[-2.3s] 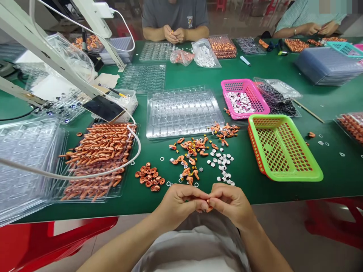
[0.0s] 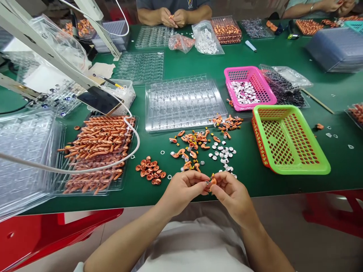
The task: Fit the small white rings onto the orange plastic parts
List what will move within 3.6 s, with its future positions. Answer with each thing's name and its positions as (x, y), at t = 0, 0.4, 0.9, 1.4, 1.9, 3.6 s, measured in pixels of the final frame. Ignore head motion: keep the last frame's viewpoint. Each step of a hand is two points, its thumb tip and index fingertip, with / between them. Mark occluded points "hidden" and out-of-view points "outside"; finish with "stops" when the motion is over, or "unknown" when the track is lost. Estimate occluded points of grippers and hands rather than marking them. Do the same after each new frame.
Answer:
orange plastic earbud part: (213, 182) (213, 182) (215, 180) (216, 188) (206, 186) hidden
left hand: (212, 185)/(211, 183) (212, 186)/(212, 185) (209, 184)/(213, 184) (207, 191)/(211, 181) (211, 193)/(213, 186) unknown

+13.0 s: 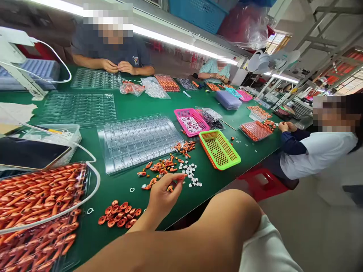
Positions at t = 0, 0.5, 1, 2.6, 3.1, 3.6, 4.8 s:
orange plastic earbud part: (172, 187) (172, 183) (174, 188) (168, 185) (168, 185) (169, 184) (177, 177)
left hand: (180, 182)/(184, 177) (181, 181)/(182, 176) (176, 190)/(172, 185) (176, 180)/(179, 176) (175, 179)/(178, 175) (176, 180)/(179, 176) (179, 174)/(180, 171)

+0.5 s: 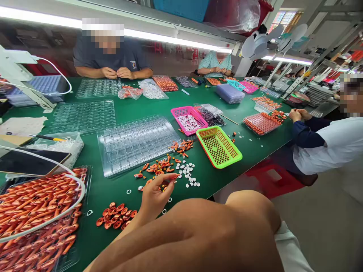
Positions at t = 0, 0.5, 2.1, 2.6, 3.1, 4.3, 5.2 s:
orange plastic earbud part: (164, 185) (166, 190) (161, 187) (161, 187) (160, 186) (169, 178) (172, 178)
left hand: (174, 182)/(176, 177) (166, 192)/(164, 187) (168, 182)/(172, 178) (168, 181)/(171, 176) (168, 181)/(171, 177) (170, 175)/(172, 172) (172, 176)/(174, 173)

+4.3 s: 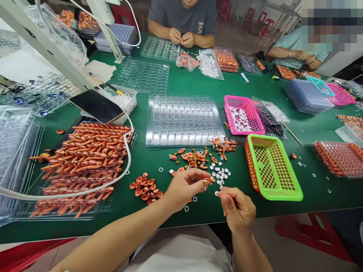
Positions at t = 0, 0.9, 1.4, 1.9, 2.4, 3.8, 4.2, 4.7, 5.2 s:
small white ring: (217, 193) (212, 188) (213, 187) hidden hidden hidden hidden hidden hidden
left hand: (210, 182)/(211, 178) (211, 184)/(212, 179) (210, 185)/(212, 181) (209, 183)/(211, 180) (210, 184)/(213, 179) (209, 188)/(213, 185) stops
right hand: (222, 195)/(217, 198) (214, 190)/(212, 188) (215, 190)/(214, 190) (213, 191)/(212, 190) (214, 188)/(213, 188) (213, 188)/(212, 189) (211, 185)/(209, 187) stops

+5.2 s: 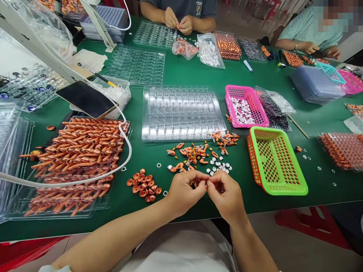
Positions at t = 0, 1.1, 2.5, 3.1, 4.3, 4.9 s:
orange plastic earbud part: (206, 184) (208, 180) (213, 180) (216, 185) (215, 187) (219, 196)
left hand: (205, 183)/(211, 180) (208, 180)/(210, 177) (209, 181)/(215, 176) (216, 188)/(216, 184) (213, 189)/(217, 187) (212, 198)/(222, 199)
right hand: (210, 182)/(209, 185) (210, 189)/(209, 188) (213, 186)/(214, 180) (219, 189)/(216, 185) (219, 189)/(215, 185) (221, 197)/(218, 192)

